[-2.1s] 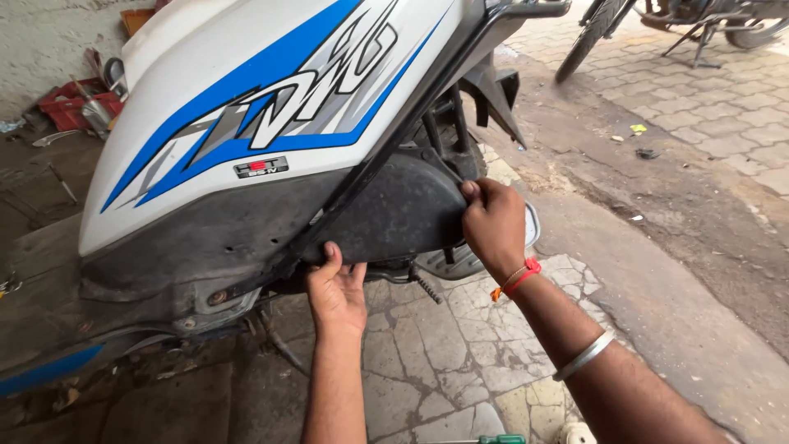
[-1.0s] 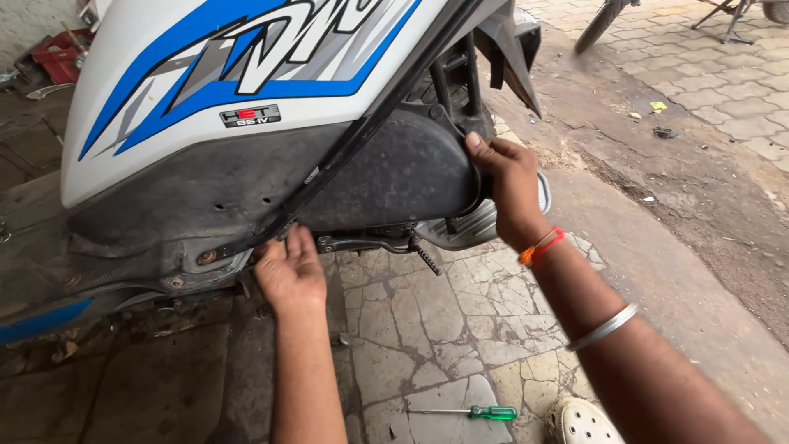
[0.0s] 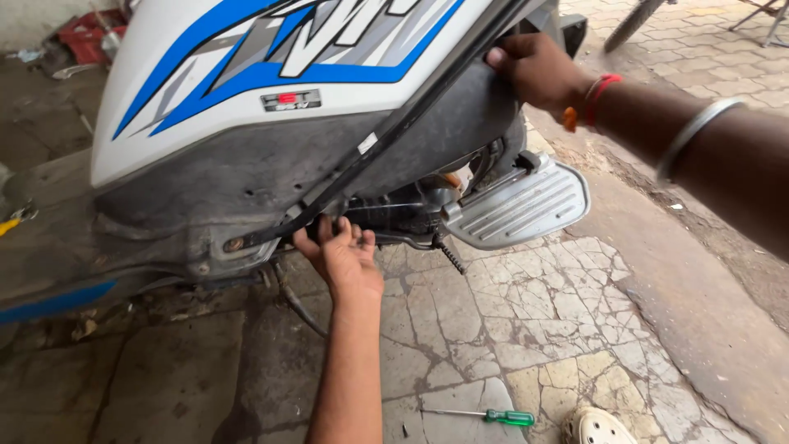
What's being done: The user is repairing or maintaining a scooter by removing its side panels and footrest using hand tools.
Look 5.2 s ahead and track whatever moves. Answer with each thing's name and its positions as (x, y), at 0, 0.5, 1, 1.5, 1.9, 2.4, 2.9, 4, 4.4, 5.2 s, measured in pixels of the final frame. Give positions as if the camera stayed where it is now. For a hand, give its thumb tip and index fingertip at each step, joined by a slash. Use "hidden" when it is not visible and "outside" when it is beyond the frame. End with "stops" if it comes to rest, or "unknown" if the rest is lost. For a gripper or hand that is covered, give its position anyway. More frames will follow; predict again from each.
black plastic air filter cover: (434, 130) (441, 131) (432, 133) (437, 134) (442, 141) (443, 129) (455, 137) (447, 131) (449, 128) (479, 111)
left hand: (340, 220)/(298, 216) (298, 206)/(308, 210) (296, 211)/(314, 236) (302, 206)/(315, 239) (316, 215)/(322, 233) (310, 202)/(323, 233) (321, 211)/(331, 227) (309, 200)/(330, 219) (314, 204)/(336, 222) (331, 204)/(353, 223)
right hand: (489, 57)/(487, 56) (494, 66)/(487, 70) (490, 47)/(479, 59) (501, 40)/(505, 85) (513, 51)/(518, 85) (516, 34)/(516, 65) (531, 62)/(525, 107) (527, 79)/(517, 81) (532, 37)/(520, 56) (464, 126)/(469, 103)

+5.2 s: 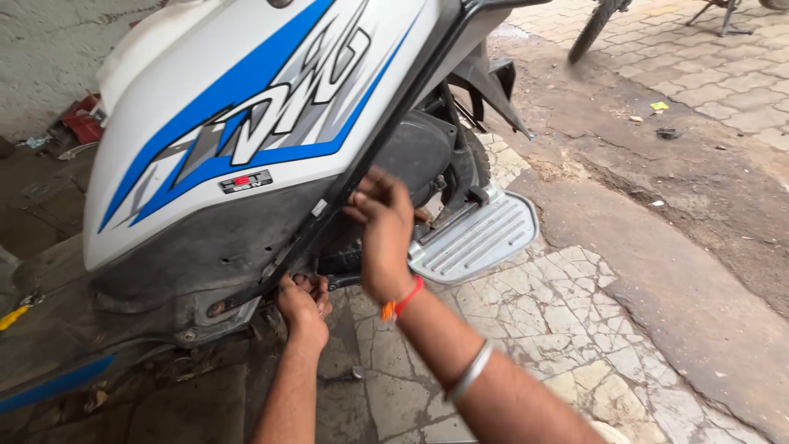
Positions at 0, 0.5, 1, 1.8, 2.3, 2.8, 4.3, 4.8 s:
black plastic air filter cover: (394, 166) (391, 180) (391, 176) (383, 177) (385, 179) (386, 181) (383, 177) (392, 179)
left hand: (284, 270)/(307, 284) (283, 268)/(306, 282) (284, 269)/(310, 276) (282, 257)/(304, 271) (277, 263)/(295, 256) (262, 253)/(282, 230) (278, 246)/(291, 221) (279, 249)/(296, 234)
right hand: (368, 191)/(371, 169) (292, 191)/(292, 201) (290, 190)/(289, 205) (281, 215)/(287, 213) (276, 221)/(282, 215) (276, 227)/(281, 219) (297, 267)/(289, 217) (308, 274)/(295, 218)

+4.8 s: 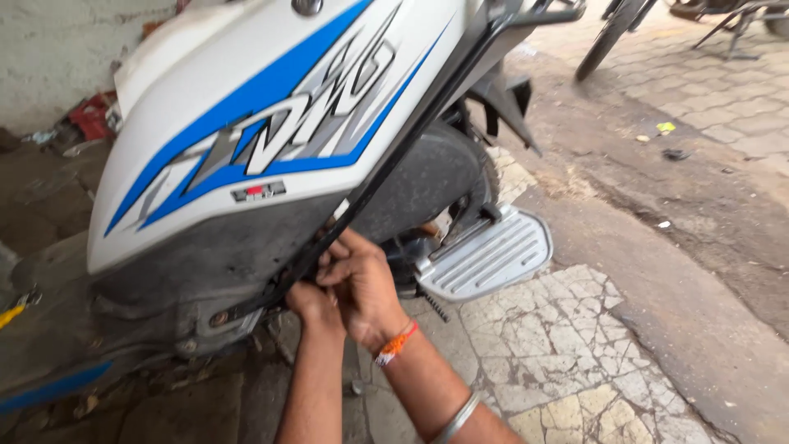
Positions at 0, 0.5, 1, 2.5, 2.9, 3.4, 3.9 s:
black plastic air filter cover: (409, 185) (418, 188) (411, 182) (396, 202) (392, 207) (397, 188) (392, 186)
left hand: (291, 253)/(310, 238) (302, 258)/(323, 260) (299, 258)/(318, 263) (277, 278)/(286, 269) (278, 279)/(306, 274) (320, 277)/(334, 287) (292, 277)/(318, 281)
right hand: (329, 279)/(316, 222) (506, 140)/(500, 160) (502, 136)/(500, 178) (467, 160)/(483, 188) (465, 159)/(479, 187) (479, 100)/(467, 137) (460, 116)/(461, 140)

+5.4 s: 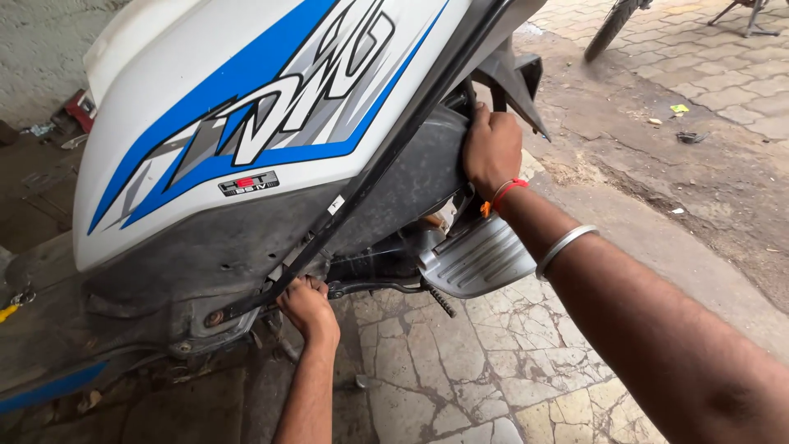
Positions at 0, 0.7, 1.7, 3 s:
black plastic air filter cover: (401, 183) (428, 166) (416, 192) (369, 270)
left hand: (285, 270)/(298, 268) (315, 270)/(330, 278) (385, 293)/(387, 301) (359, 351)/(312, 350)
right hand: (482, 99)/(477, 137) (348, 243)/(345, 234) (327, 282)/(307, 240) (380, 338)/(390, 282)

